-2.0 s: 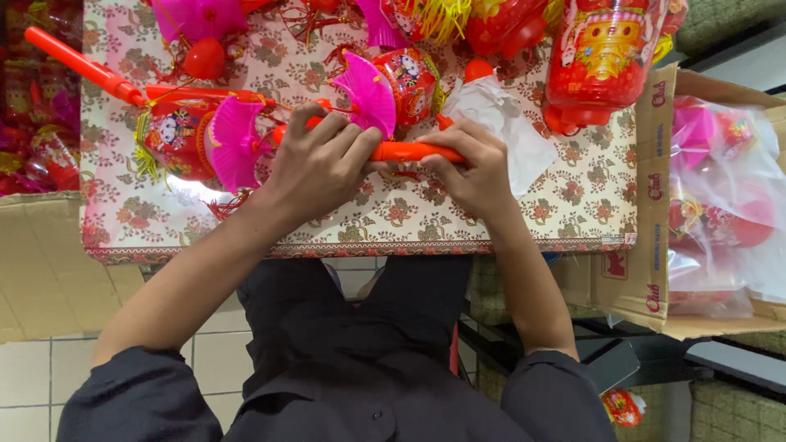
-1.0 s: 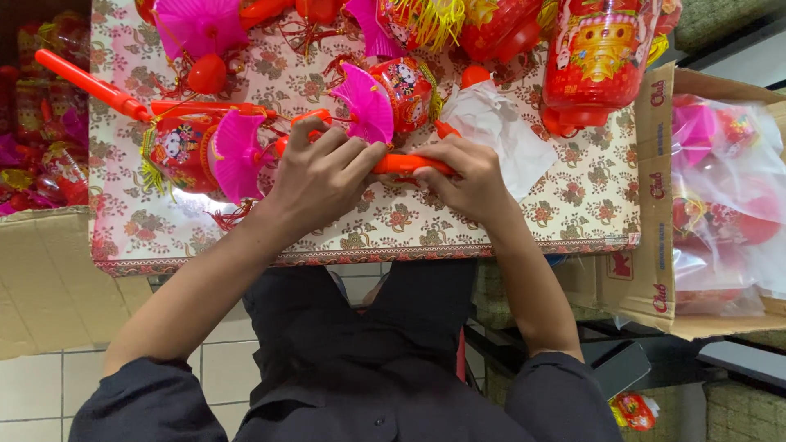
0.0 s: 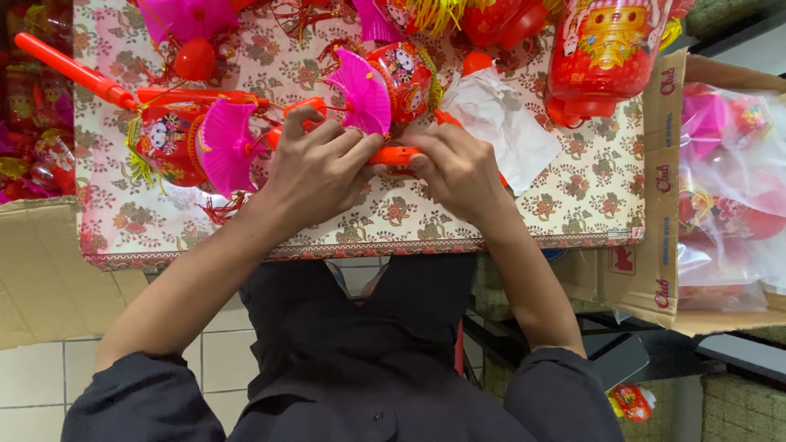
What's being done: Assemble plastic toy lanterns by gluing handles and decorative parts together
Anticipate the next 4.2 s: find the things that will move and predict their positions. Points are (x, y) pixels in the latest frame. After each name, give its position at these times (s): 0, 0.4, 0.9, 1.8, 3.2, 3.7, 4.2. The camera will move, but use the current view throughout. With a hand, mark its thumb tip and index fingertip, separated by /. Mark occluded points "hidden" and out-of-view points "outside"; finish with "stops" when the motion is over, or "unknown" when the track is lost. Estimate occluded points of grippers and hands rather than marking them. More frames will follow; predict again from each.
red tube lantern handle: (393, 156) (392, 153) (407, 150) (435, 175) (394, 166) (430, 151) (457, 142)
blue and white battery: hidden hidden (389, 153) (373, 146) hidden (398, 161) (398, 161)
left hand: (389, 161)/(376, 140) (385, 161)/(373, 140) (386, 165)/(384, 141) (347, 163)/(347, 136) (388, 173)/(369, 158) (373, 160)/(363, 149) (374, 162)/(370, 138)
right hand: (409, 158)/(404, 132) (405, 156)/(408, 140) (411, 149)/(406, 134) (385, 169)/(388, 138) (405, 169)/(412, 158) (416, 170)/(421, 147) (401, 165)/(409, 146)

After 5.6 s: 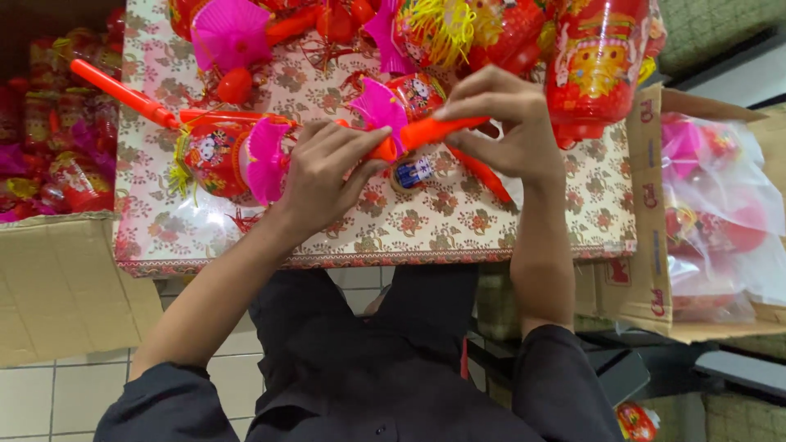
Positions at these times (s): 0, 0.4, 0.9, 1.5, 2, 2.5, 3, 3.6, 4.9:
red tube lantern handle: (424, 133) (417, 144) (419, 145) (431, 133) (424, 130) (421, 133) (422, 123) (422, 121) (408, 128)
left hand: (387, 157)/(388, 130) (397, 162)/(395, 134) (397, 161)/(396, 136) (390, 155)/(387, 134) (380, 146)/(378, 127) (386, 152)/(382, 127) (382, 144)/(378, 121) (382, 145)/(377, 121) (378, 137)/(372, 127)
right hand: (441, 138)/(439, 115) (436, 147)/(435, 135) (435, 152)/(438, 132) (455, 124)/(457, 112) (446, 139)/(456, 115) (470, 104)/(444, 104) (481, 103)/(463, 107) (465, 115)/(463, 85) (464, 98)/(456, 107)

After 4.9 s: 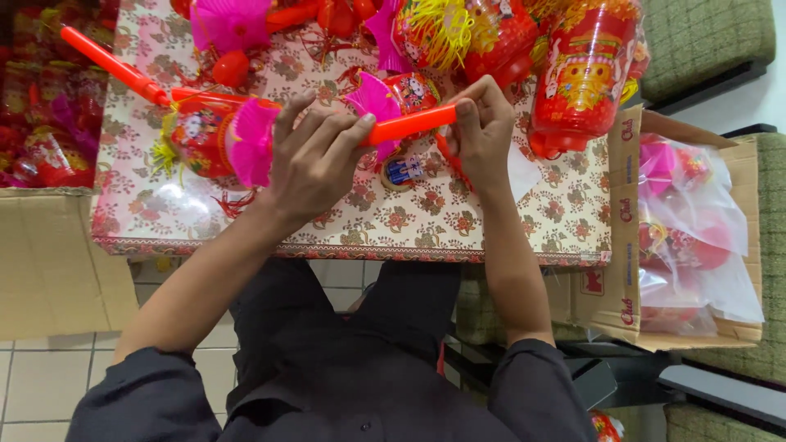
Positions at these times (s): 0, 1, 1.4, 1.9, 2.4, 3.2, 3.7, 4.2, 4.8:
small red lantern with pink roof and yellow tassel: (217, 138) (231, 144) (235, 161) (268, 187) (320, 184) (315, 185) (298, 174) (309, 173) (294, 170)
red tube lantern handle: (405, 125) (421, 204) (424, 199) (435, 200) (394, 168) hidden hidden (361, 167) (357, 175)
white tissue: (519, 172) (519, 172) (519, 172) (508, 151) (453, 166) (326, 146) (356, 154) (312, 218) (303, 235)
left hand: (375, 132)/(370, 122) (326, 227)/(302, 134) (240, 237)/(248, 113) (252, 187)/(276, 183) (328, 210)/(305, 160) (302, 189)/(301, 158) (252, 176)/(283, 149) (254, 172)/(277, 139) (248, 181)/(280, 146)
right hand: (461, 101)/(453, 109) (450, 206)/(447, 213) (445, 209)/(456, 191) (506, 161)/(511, 151) (457, 184)/(475, 170) (356, 164)/(344, 162) (370, 159)/(361, 156) (343, 209)/(355, 206) (323, 221)/(326, 212)

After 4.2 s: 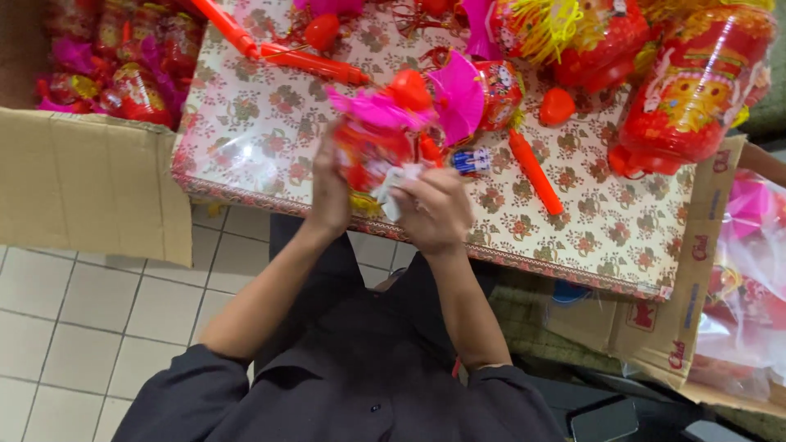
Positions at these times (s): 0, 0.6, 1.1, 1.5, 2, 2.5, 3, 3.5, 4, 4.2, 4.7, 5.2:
small red lantern with pink roof and yellow tassel: (372, 147) (361, 144) (384, 156) (379, 158) (362, 142) (366, 157) (354, 150) (365, 145) (363, 155) (355, 146) stops
red tube lantern handle: (430, 150) (429, 156) (443, 189) (439, 179) (435, 142) (434, 172) (424, 173) (445, 171) (435, 150) (431, 142) (434, 112) (426, 136)
white tissue: (397, 188) (393, 192) (417, 157) (407, 163) (397, 161) (398, 147) (377, 148) (383, 154) (383, 156) (372, 161) (388, 146) (371, 180)
left hand: (329, 135)/(353, 107) (327, 143)/(357, 114) (377, 163)/(380, 133) (355, 156)/(367, 136) (323, 132)/(342, 108) (358, 163)/(360, 134) (326, 141)/(343, 126) (355, 153)/(372, 108) (352, 147)/(369, 122) (339, 137)/(358, 108) (322, 121)/(343, 111) (327, 137)/(352, 129)
right hand: (405, 188)/(416, 187) (386, 196)/(391, 187) (412, 163)/(423, 156) (410, 153)/(412, 149) (395, 165)/(403, 151) (401, 143)/(401, 140) (388, 126)/(389, 119) (391, 147)/(398, 141) (383, 139)/(390, 138) (371, 148)/(380, 149) (387, 123)/(395, 121) (380, 164)/(389, 156)

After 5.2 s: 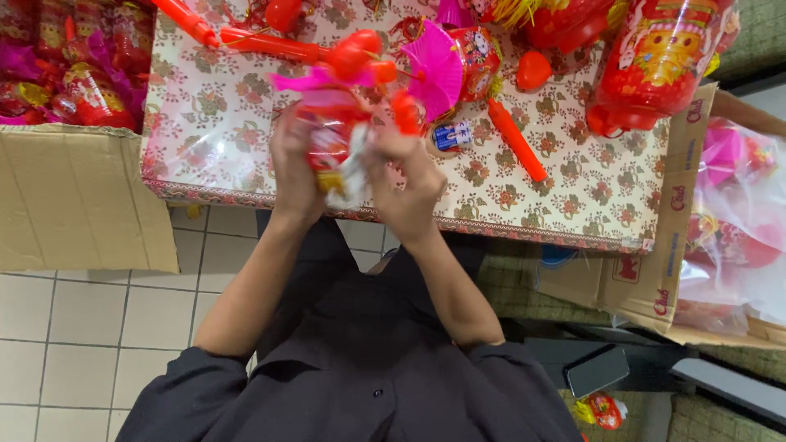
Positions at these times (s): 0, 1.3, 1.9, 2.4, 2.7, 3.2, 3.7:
small red lantern with pink roof and yellow tassel: (329, 131) (312, 126) (311, 121) (333, 130) (329, 128) (358, 12) outside
red tube lantern handle: (405, 114) (387, 100) (385, 111) (408, 124) (391, 111) (441, 11) outside
white tissue: (354, 166) (344, 149) (340, 169) (419, 173) (390, 161) (410, 168) (410, 168)
left hand: (303, 125)/(328, 114) (271, 118)/(311, 107) (269, 107)/(314, 112) (274, 112)/(332, 104) (267, 110)/(313, 88) outside outside
right hand: (361, 148)/(370, 139) (352, 128)/(354, 118) (357, 155)/(357, 153) (410, 159)/(413, 144) (376, 141)/(386, 115) (431, 45)/outside outside

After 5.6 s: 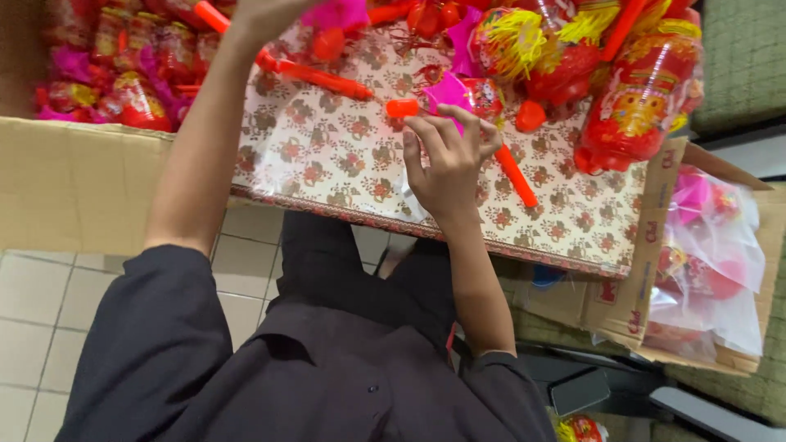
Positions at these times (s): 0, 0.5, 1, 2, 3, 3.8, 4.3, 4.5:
red tube lantern handle: (233, 34) (335, 90) (422, 136) (428, 177) (426, 160) (433, 155) (436, 162) (430, 165)
right hand: (407, 133)/(406, 122) (311, 103)/(342, 38) (410, 150)/(426, 128) (428, 185)/(426, 165) (428, 171)/(432, 153) (441, 165)/(446, 149) (454, 166)/(447, 156) (444, 175)/(449, 161)

